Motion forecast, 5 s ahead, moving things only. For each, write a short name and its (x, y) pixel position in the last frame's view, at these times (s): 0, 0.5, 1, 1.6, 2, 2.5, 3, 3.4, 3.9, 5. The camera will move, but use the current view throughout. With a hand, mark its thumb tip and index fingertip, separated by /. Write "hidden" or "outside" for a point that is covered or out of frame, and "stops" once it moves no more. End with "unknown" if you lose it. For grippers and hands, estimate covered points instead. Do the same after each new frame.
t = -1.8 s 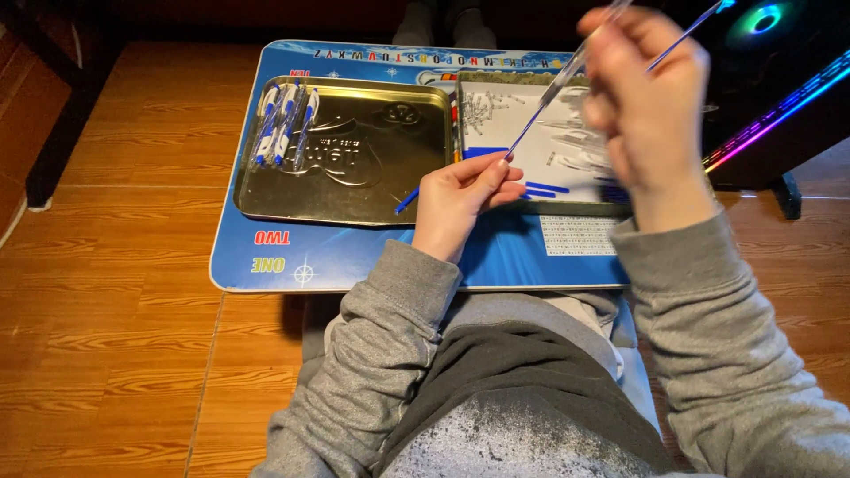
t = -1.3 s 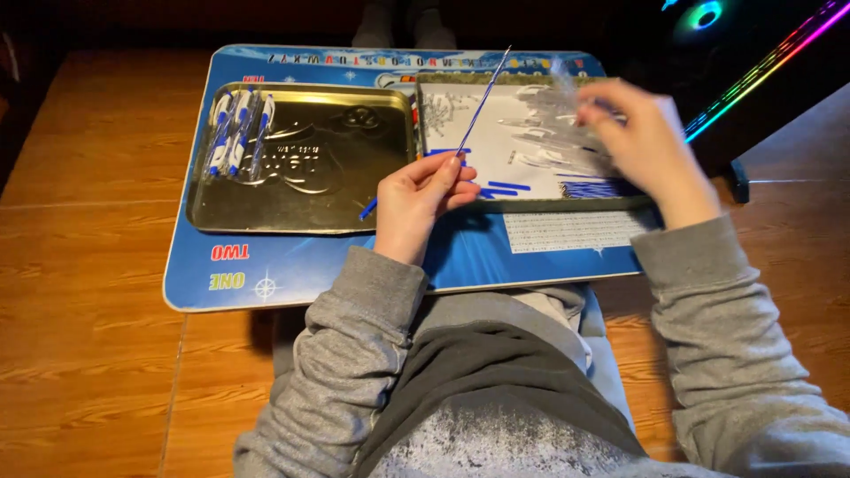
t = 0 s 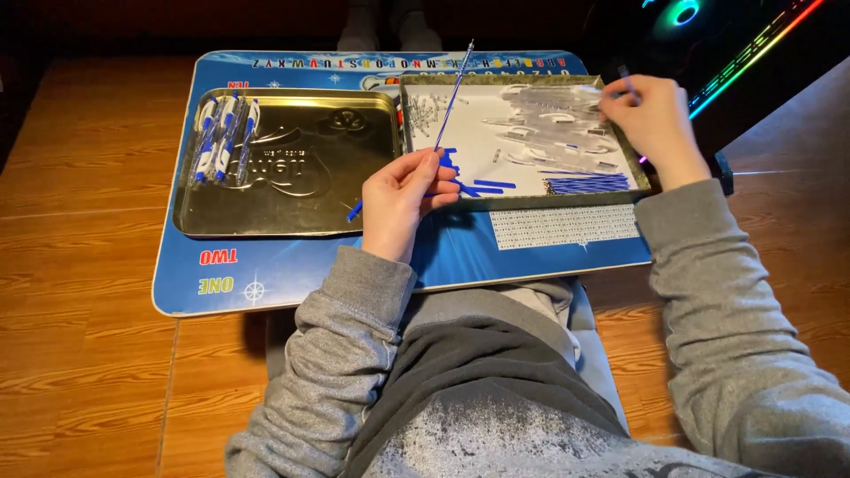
thin blue ink refill: (453, 97) (457, 101) (445, 105) (469, 101) (584, 139) (575, 172) hidden hidden hidden hidden
thin blue ink refill: (631, 92) (577, 66) (556, 68) (521, 70) (610, 125) (603, 156) (624, 136) (594, 143) (538, 150) (513, 162)
short blue plastic tube: (356, 210) (355, 211) (352, 214) (349, 219) hidden hidden hidden hidden hidden (467, 167)
left hand: (435, 159)/(440, 149) (436, 161)/(441, 155) (430, 161)/(437, 165) (426, 162)/(429, 157) (395, 172)/(387, 163) (402, 170)/(391, 173) (380, 202)/(380, 190) (367, 192)/(372, 184) (362, 178)/(364, 160) (459, 163)/(461, 144)
right hand: (601, 102)/(601, 97) (553, 72)/(538, 73) (454, 85)/(446, 92) (473, 76)/(467, 91) (578, 141)/(577, 142) (589, 183)/(591, 187) (587, 162)/(587, 157) (556, 161)/(549, 158) (503, 160)/(494, 168) (475, 185)/(463, 172)

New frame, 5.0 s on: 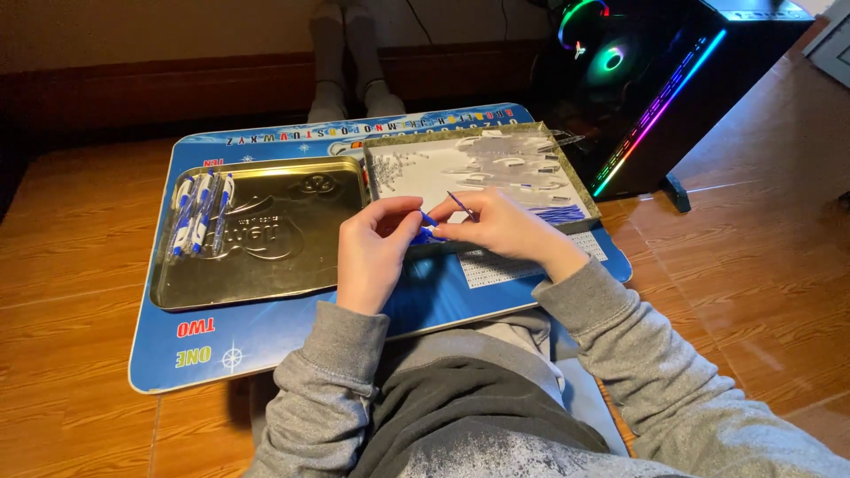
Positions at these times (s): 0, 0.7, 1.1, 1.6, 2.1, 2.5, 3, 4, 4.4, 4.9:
thin blue ink refill: (466, 210) (456, 217) (500, 161) (463, 204) (415, 219) (423, 217) (427, 207) (470, 190) (472, 191) (488, 156)
assembled blue and white pen: (222, 211) (222, 211) (222, 211) (222, 211) (222, 211) (222, 211) (222, 211) (222, 211) (211, 202) (259, 194)
left hand: (418, 215)/(419, 198) (420, 226)/(424, 213) (437, 242)/(432, 232) (377, 215)/(372, 209) (361, 199)/(347, 181) (366, 212)/(361, 205) (366, 206)/(359, 206) (225, 200)/(186, 188) (216, 209)/(180, 189) (262, 192)/(256, 187)
right hand: (435, 233)/(423, 223) (438, 236)/(435, 235) (494, 172)/(493, 167) (449, 238)/(447, 231) (404, 248)/(401, 246) (404, 246)/(400, 241) (407, 232)/(405, 232) (448, 208)/(441, 218) (451, 205)/(447, 216) (476, 145)/(450, 156)

